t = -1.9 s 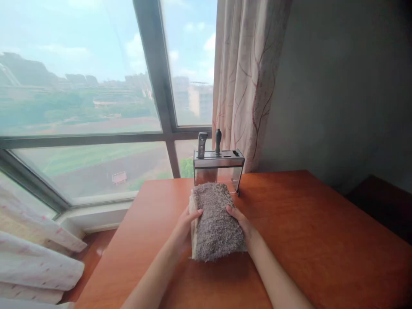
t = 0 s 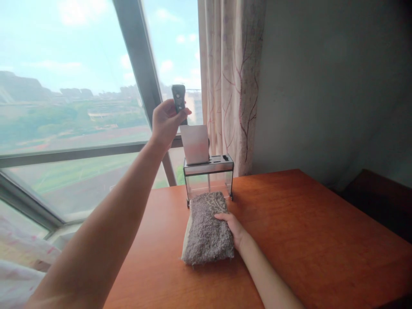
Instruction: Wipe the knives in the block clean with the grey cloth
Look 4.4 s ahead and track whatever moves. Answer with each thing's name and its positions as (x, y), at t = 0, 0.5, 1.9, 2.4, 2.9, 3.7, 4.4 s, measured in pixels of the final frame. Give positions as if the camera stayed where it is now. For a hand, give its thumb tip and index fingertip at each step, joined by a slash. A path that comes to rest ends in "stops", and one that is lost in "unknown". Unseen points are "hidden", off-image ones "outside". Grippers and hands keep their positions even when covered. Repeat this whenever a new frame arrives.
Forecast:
grey fluffy cloth: (208, 228) (208, 229) (220, 230) (215, 242) (214, 252) (213, 244) (214, 243)
steel cleaver with dark handle: (191, 133) (178, 159) (191, 234) (194, 243) (183, 233) (197, 256) (196, 255)
left hand: (192, 112)/(186, 106) (169, 122)/(168, 121) (168, 200)/(168, 202) (178, 200)/(179, 205) (168, 198)/(166, 199) (188, 206)/(190, 206) (185, 205)/(187, 206)
right hand: (215, 217)/(211, 213) (216, 217)/(211, 212) (219, 221)/(210, 214) (208, 235)/(201, 222) (201, 242)/(197, 233) (202, 230)/(198, 224) (205, 228)/(201, 225)

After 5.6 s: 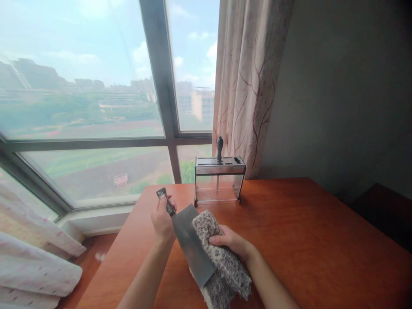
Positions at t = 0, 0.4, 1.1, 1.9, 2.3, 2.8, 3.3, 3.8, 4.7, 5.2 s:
grey fluffy cloth: (221, 257) (222, 251) (221, 249) (220, 248) (220, 249) (219, 250) (224, 264) (219, 255) (221, 258) (223, 248)
steel cleaver with dark handle: (188, 239) (201, 254) (204, 256) (202, 255) (201, 256) (201, 254) (192, 242) (198, 256) (198, 251) (193, 239)
left hand: (165, 196)/(171, 197) (187, 201)/(191, 203) (192, 203)/(196, 206) (191, 202)/(194, 205) (190, 201)/(193, 205) (188, 201)/(191, 202) (172, 198)/(176, 199) (187, 201)/(191, 203) (181, 201)/(186, 202) (165, 198)/(172, 197)
right hand: (211, 244)/(202, 236) (211, 237)/(205, 231) (211, 233)/(205, 226) (211, 233)/(204, 226) (211, 234)/(204, 226) (210, 235)/(203, 226) (211, 252)/(200, 239) (209, 239)/(201, 228) (208, 243)/(201, 230) (222, 218)/(207, 224)

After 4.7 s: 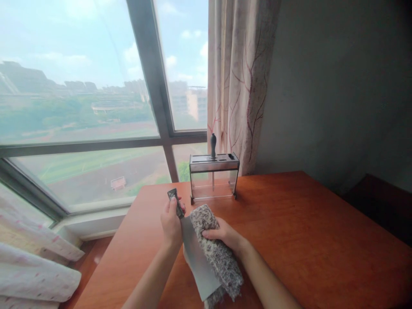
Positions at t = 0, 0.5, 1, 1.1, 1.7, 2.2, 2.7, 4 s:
grey fluffy cloth: (217, 251) (218, 242) (215, 252) (214, 250) (211, 252) (208, 258) (209, 254) (227, 226)
steel cleaver with dark handle: (194, 246) (189, 235) (192, 245) (192, 244) (192, 247) (180, 231) (189, 247) (188, 208)
left hand: (177, 198)/(182, 199) (161, 197)/(168, 196) (170, 198)/(177, 198) (171, 199)/(178, 199) (174, 199)/(180, 198) (159, 195)/(165, 195) (171, 198)/(178, 198) (159, 193)/(162, 198)
right hand: (204, 237)/(197, 225) (217, 213)/(203, 220) (203, 237)/(200, 213) (200, 238)/(201, 212) (197, 232)/(203, 213) (194, 237)/(204, 224) (196, 233)/(205, 218) (226, 204)/(227, 199)

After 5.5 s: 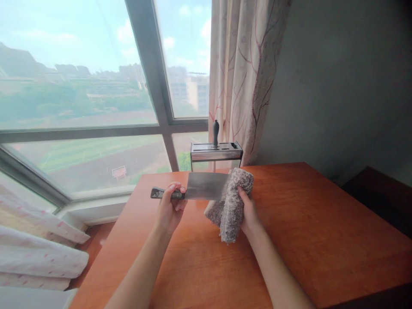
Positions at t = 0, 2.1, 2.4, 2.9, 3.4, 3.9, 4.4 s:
grey fluffy cloth: (232, 206) hidden (240, 210) (238, 214) (241, 211) (240, 214) (238, 215)
steel cleaver with dark handle: (200, 187) (209, 192) (207, 194) (205, 188) (206, 195) (204, 194) (201, 190)
left hand: (177, 187)/(179, 187) (185, 197)/(193, 198) (182, 200)/(191, 201) (177, 194)/(182, 196) (180, 197)/(187, 199) (177, 199)/(185, 199) (173, 198)/(180, 196)

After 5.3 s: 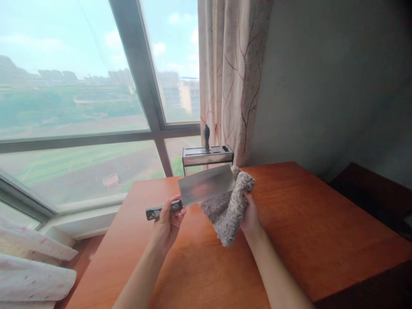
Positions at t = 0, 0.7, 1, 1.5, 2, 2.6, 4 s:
grey fluffy cloth: hidden (220, 207) (232, 202) (219, 206) (226, 203) (235, 199) (225, 205)
steel cleaver with dark handle: (198, 189) (211, 193) (214, 192) (211, 189) (214, 191) stops
left hand: (172, 200)/(178, 198) (200, 211)/(203, 203) (201, 212)/(205, 206) (194, 209)/(198, 204) (204, 212)/(207, 205) (200, 213)/(204, 205) (200, 212)/(204, 205)

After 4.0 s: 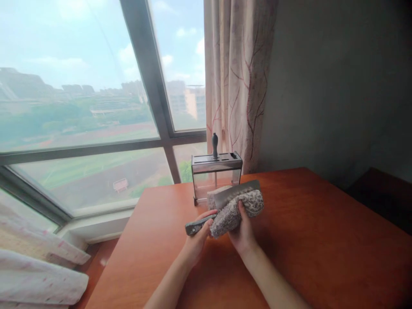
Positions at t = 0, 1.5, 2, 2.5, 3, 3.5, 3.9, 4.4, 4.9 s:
grey fluffy cloth: (234, 213) (243, 205) (253, 198) (235, 200) (221, 208) (220, 210) (240, 200) (232, 201) (239, 195)
steel cleaver with dark handle: (223, 200) (217, 200) (214, 201) (207, 199) (195, 211) (184, 218) (209, 201) (199, 213) (211, 198)
left hand: (210, 220)/(213, 212) (199, 215)/(205, 208) (194, 213)/(199, 207) (191, 211)/(196, 205) (190, 210)/(197, 206) (194, 212)/(200, 210) stops
right hand: (240, 202)/(232, 198) (249, 196)/(244, 193) (247, 197)/(252, 192) (231, 210)/(237, 191) (223, 222)/(217, 201) (218, 222)/(208, 208) (235, 211)/(231, 192) (229, 213)/(221, 198) (243, 203)/(247, 188)

